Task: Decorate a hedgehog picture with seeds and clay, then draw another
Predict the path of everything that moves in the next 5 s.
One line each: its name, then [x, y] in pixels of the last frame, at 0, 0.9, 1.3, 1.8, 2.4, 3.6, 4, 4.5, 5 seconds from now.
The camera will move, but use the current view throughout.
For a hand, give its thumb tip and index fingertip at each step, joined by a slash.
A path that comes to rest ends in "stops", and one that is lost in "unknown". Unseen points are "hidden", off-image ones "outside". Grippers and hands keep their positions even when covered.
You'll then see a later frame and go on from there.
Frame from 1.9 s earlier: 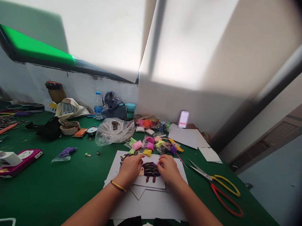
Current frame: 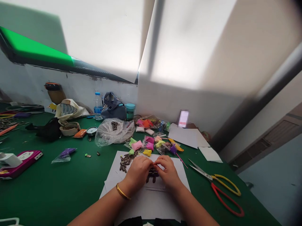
left hand: [151, 164]/[152, 168] [140, 160]/[144, 156] [140, 161]/[144, 156] [140, 160]/[145, 156] [140, 160]/[144, 157] [133, 158]/[134, 159] [143, 158]/[143, 161] [149, 163]/[153, 161] [137, 159]/[141, 156]
right hand: [155, 165]/[153, 165] [160, 161]/[158, 164] [159, 162]/[157, 164] [159, 161]/[157, 164] [163, 164]/[159, 165] [163, 159]/[160, 163] [159, 161]/[157, 160] [162, 163]/[161, 165] [163, 164]/[161, 166]

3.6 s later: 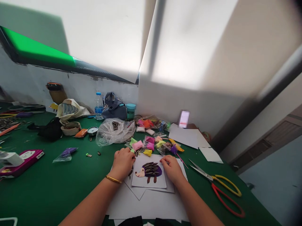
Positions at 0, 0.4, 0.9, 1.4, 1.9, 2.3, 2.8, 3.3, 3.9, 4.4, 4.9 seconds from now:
sunflower seed: hidden hidden hidden hidden hidden hidden hidden hidden [152, 164] [157, 166] [161, 167]
left hand: [133, 158]/[134, 159] [143, 157]/[144, 161] [149, 163]/[153, 161] [137, 159]/[141, 156] [137, 159]/[141, 156] [137, 159]/[141, 156] [136, 159]/[141, 156] [132, 165]/[133, 163] [150, 166]/[150, 167] [150, 164]/[151, 166] [140, 160]/[144, 157]
right hand: [163, 160]/[161, 163] [160, 161]/[157, 160] [163, 163]/[162, 165] [163, 164]/[162, 166] [163, 166]/[161, 168] [163, 167]/[160, 169] [164, 164]/[161, 166] [166, 162]/[162, 164] [157, 167]/[155, 167] [162, 167]/[161, 169] [164, 167]/[162, 169]

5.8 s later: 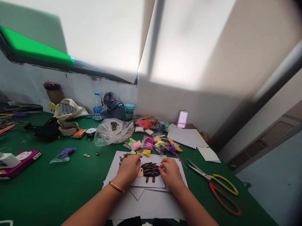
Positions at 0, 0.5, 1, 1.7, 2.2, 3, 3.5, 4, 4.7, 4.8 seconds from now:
left hand: [138, 160]/[142, 157] [129, 158]/[129, 159] [129, 160]/[128, 160] [151, 166]/[150, 171] [140, 159]/[144, 157] [136, 158]/[140, 155] [131, 153]/[134, 150] [127, 165]/[129, 166] [154, 171]/[155, 173] [151, 168]/[152, 170]
right hand: [162, 168]/[160, 171] [164, 164]/[163, 167] [163, 165]/[162, 167] [155, 170]/[154, 170] [163, 167]/[162, 171] [161, 169]/[158, 172] [162, 170]/[159, 172] [163, 165]/[161, 167] [157, 171]/[155, 173] [159, 169]/[159, 170]

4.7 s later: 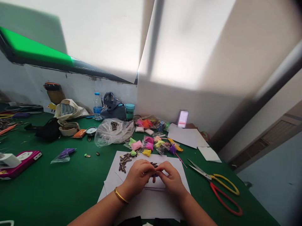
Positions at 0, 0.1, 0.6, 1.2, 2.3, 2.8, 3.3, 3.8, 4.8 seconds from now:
sunflower seed: hidden hidden hidden hidden hidden [154, 167] [156, 170] [161, 170] [160, 170]
left hand: [154, 171]/[155, 173] [151, 168]/[153, 170] [137, 160]/[140, 158] [137, 159]/[140, 159] [128, 169]/[130, 171] [152, 167]/[152, 169] [154, 170]/[155, 171] [137, 159]/[140, 156] [137, 161]/[140, 159]
right hand: [157, 171]/[156, 173] [159, 169]/[159, 170] [163, 171]/[162, 174] [162, 172]/[161, 175] [166, 167]/[164, 167] [158, 172]/[157, 173] [158, 171]/[157, 172] [165, 169]/[163, 170] [163, 171]/[160, 173]

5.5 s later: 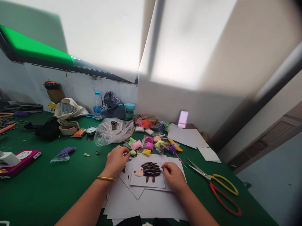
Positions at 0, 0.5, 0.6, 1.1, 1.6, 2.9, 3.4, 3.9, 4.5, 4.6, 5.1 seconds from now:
sunflower seed: hidden hidden hidden [147, 160] [162, 162] [161, 160] [160, 161] [161, 161] hidden hidden hidden
left hand: [128, 153]/[128, 153] [133, 157]/[133, 158] [133, 157]/[133, 159] [146, 159]/[146, 162] [146, 160]/[149, 159] [138, 164]/[141, 161] [138, 162]/[139, 164] [139, 160]/[141, 163] stops
right hand: [166, 168]/[161, 169] [165, 168]/[161, 168] [165, 167]/[161, 168] [162, 165]/[159, 163] [164, 162]/[163, 163] [164, 161]/[163, 162] [163, 161]/[162, 164] [164, 162]/[163, 165] [160, 163]/[157, 165] [159, 163]/[156, 165] [155, 163]/[153, 166]

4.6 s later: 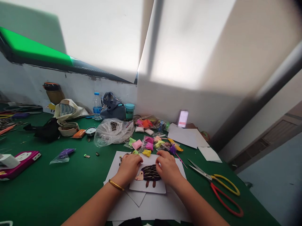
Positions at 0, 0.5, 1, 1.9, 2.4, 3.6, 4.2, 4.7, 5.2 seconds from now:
light green clay packet: [136, 152] [136, 152] [136, 152] [136, 152] [136, 152] [136, 153] [152, 163] [153, 162] [151, 166]
left hand: [139, 163]/[142, 163] [139, 162]/[142, 164] [139, 162]/[142, 164] [139, 162]/[142, 164] [139, 162]/[142, 164] [134, 155]/[135, 151] [152, 164]/[155, 161] [153, 166]/[154, 158] [152, 169]/[153, 167]
right hand: [159, 163]/[156, 165] [156, 164]/[153, 166] [154, 165]/[152, 167] [163, 168]/[155, 166] [162, 171]/[153, 168] [163, 164]/[159, 165] [155, 167]/[152, 158] [155, 162]/[154, 163] [154, 163]/[154, 167]

